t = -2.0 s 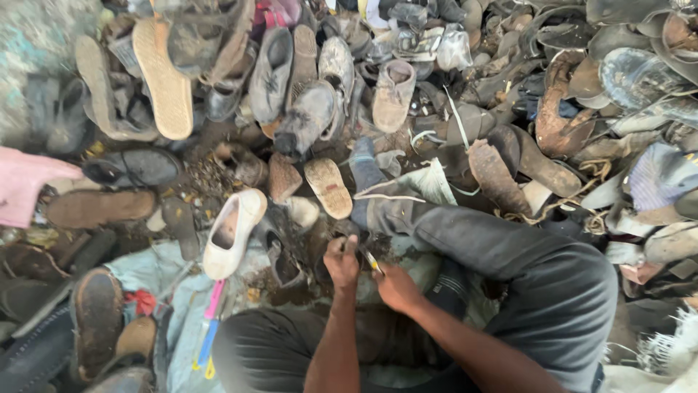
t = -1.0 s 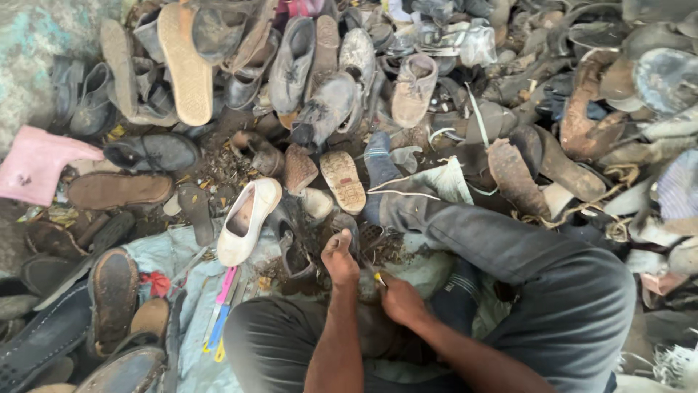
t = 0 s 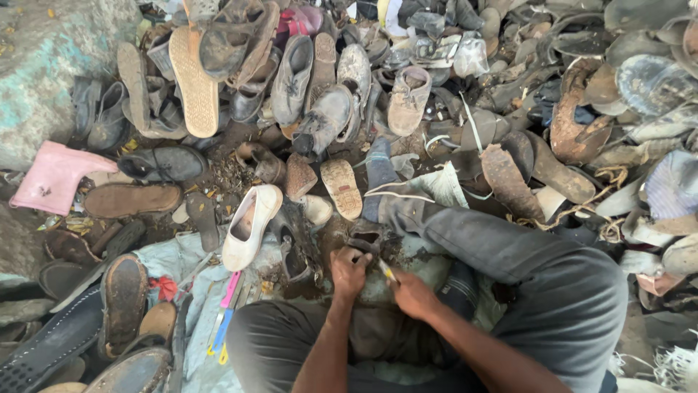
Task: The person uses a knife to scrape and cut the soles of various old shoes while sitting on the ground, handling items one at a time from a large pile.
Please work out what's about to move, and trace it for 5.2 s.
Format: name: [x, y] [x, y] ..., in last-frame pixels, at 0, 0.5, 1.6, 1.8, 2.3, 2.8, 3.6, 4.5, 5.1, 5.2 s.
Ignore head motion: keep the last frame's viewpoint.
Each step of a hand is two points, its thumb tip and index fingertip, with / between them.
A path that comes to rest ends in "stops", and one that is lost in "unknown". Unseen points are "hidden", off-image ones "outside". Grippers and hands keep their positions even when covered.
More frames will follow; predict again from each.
yellow-handled knife: [388, 273] [386, 290] [396, 301] [400, 309] [397, 305] [398, 279] [385, 273] [403, 296] [417, 320] [411, 317]
small worn shoe with brown sole: [363, 242] [361, 244] [371, 256] [376, 257] stops
gray shoe upper scrap: hidden hidden hidden hidden hidden [338, 264] [340, 273] [347, 299] [309, 294] [338, 249]
left hand: [369, 256]/[363, 259] [371, 257]/[365, 259] [372, 257]/[375, 260] [371, 258]/[373, 261] [362, 255]/[366, 256] [369, 270]/[363, 271] [366, 281]/[360, 284] [370, 298]/[362, 303] [313, 292]/[319, 285] [348, 250]/[367, 238]
right hand: [387, 282]/[385, 277] [387, 297]/[388, 293] [392, 316]/[394, 316] [396, 323]/[402, 308] [390, 315]/[404, 294] [402, 290]/[400, 266] [399, 285]/[389, 279] [414, 306]/[402, 292] [427, 337]/[420, 313] [418, 333]/[410, 307]

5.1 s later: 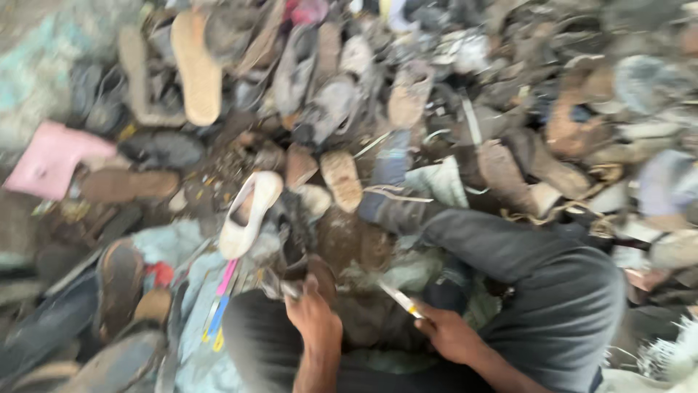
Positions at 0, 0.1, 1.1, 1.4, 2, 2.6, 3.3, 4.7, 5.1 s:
yellow-handled knife: [410, 308] [405, 305] [436, 272] [417, 276] [419, 276] [415, 279] [432, 271] [388, 249] [383, 248]
small worn shoe with brown sole: [373, 249] [373, 249] [363, 258] outside hidden hidden hidden hidden hidden
gray shoe upper scrap: [305, 279] [336, 234] hidden hidden hidden hidden hidden hidden hidden
dusty black shoe: [292, 229] [292, 229] [292, 229] [292, 229] [295, 216] [334, 231] [362, 234] [356, 228] [361, 228]
left hand: [309, 277]/[315, 271] [346, 235]/[364, 224] [351, 268]/[360, 265] [133, 317]/[131, 307] [315, 240]/[299, 237] [339, 270]/[314, 248] [354, 263]/[351, 256] [365, 245]/[363, 247] [365, 244]/[362, 244]
right hand: [419, 325]/[413, 302] [411, 320]/[404, 295] [438, 288]/[433, 272] [421, 290]/[417, 276] [420, 290]/[414, 281] [418, 295]/[414, 276] [429, 290]/[429, 270] [400, 268]/[396, 243] [399, 272]/[394, 249]

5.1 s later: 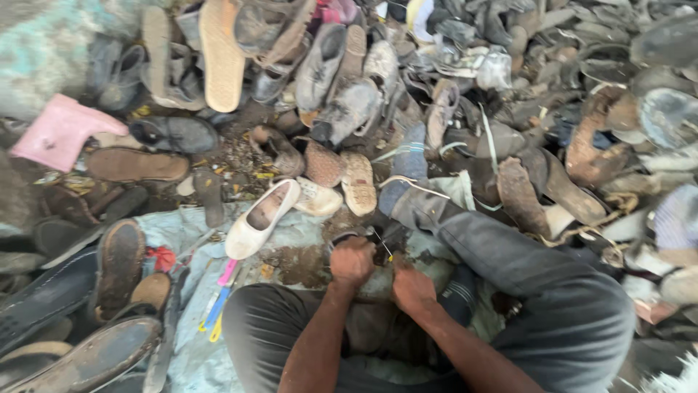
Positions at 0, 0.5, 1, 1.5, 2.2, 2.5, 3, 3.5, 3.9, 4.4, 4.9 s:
yellow-handled knife: [389, 257] [392, 275] [379, 279] [362, 285] [377, 284] [378, 283] [398, 270] [390, 280] [382, 288] [355, 311] [391, 285]
dusty black shoe: [371, 234] [373, 237] [373, 236] [374, 241] [366, 235] [367, 238] [384, 238] [383, 243] [382, 244] [387, 243] [388, 244]
left hand: [372, 251]/[370, 251] [371, 246]/[369, 243] [368, 243]/[366, 241] [358, 232]/[357, 228] [338, 258]/[339, 254] [340, 263]/[341, 257] [384, 259]/[380, 254] [376, 253]/[373, 253] [375, 253]/[371, 250] [378, 246]/[378, 244] [379, 249]/[375, 243]
right hand: [403, 283]/[401, 258] [388, 273]/[382, 275] [374, 283]/[370, 283] [360, 289]/[360, 286] [378, 295]/[375, 290] [376, 292]/[372, 292] [393, 273]/[393, 268] [387, 287]/[385, 277] [380, 293]/[376, 288] [356, 319]/[355, 314] [389, 298]/[390, 291]

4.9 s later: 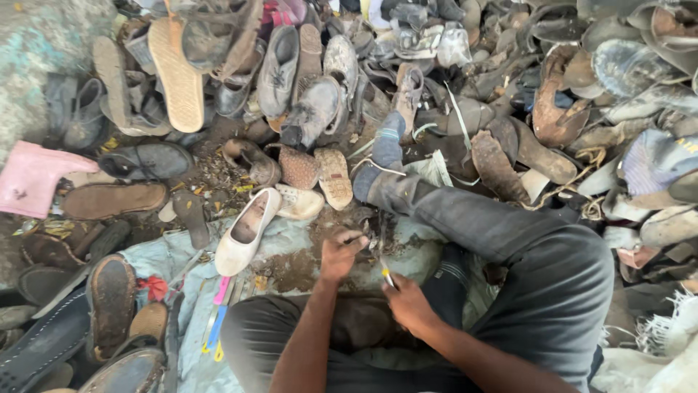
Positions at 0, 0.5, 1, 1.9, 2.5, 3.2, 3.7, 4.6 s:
yellow-handled knife: [386, 273] [367, 261] [369, 266] [381, 254] [407, 232] [492, 185] [418, 241] [433, 232]
dark shoe upper scrap: hidden hidden hidden hidden [402, 228] [470, 197] hidden hidden
left hand: [367, 240]/[363, 235] [364, 238]/[362, 234] [350, 245]/[348, 244] [365, 239]/[354, 222] [382, 265]/[385, 255] [377, 260]/[368, 249] [356, 260]/[358, 253] [409, 278]/[409, 273]
right hand: [385, 286]/[386, 279] [362, 279]/[361, 280] [364, 283]/[361, 275] [386, 268]/[381, 254] [399, 244]/[399, 248] [496, 216]/[503, 189] [429, 257]/[428, 245] [436, 246]/[433, 235]

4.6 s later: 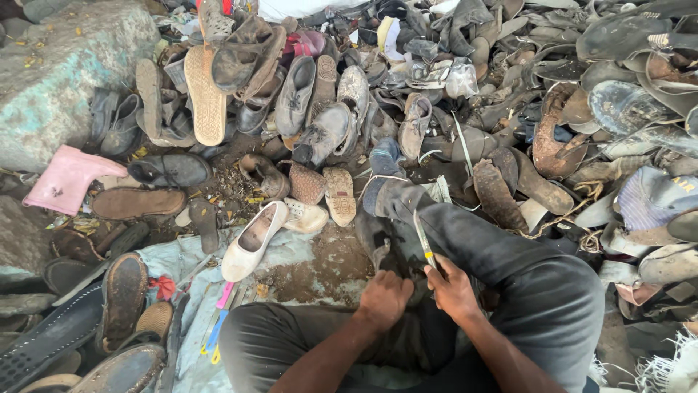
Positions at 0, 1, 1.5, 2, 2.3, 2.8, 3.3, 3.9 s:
yellow-handled knife: [428, 254] [427, 253] [430, 254] [426, 252] [430, 253] [427, 287] [422, 279] [404, 273]
dusty black shoe: [381, 247] [329, 249] [344, 241] [344, 241] [345, 238] [346, 247] stops
left hand: [402, 298]/[402, 293] [385, 259]/[388, 255] [407, 273]/[414, 265] [395, 269]/[399, 262] [410, 252]/[408, 242] [393, 257]/[390, 250] stops
right hand: [429, 268]/[428, 257] [426, 267]/[428, 253] [428, 268]/[428, 256] [423, 266]/[424, 253] [429, 269]/[427, 256] [431, 300]/[429, 299] [427, 284]/[421, 285] [407, 279]/[406, 284]

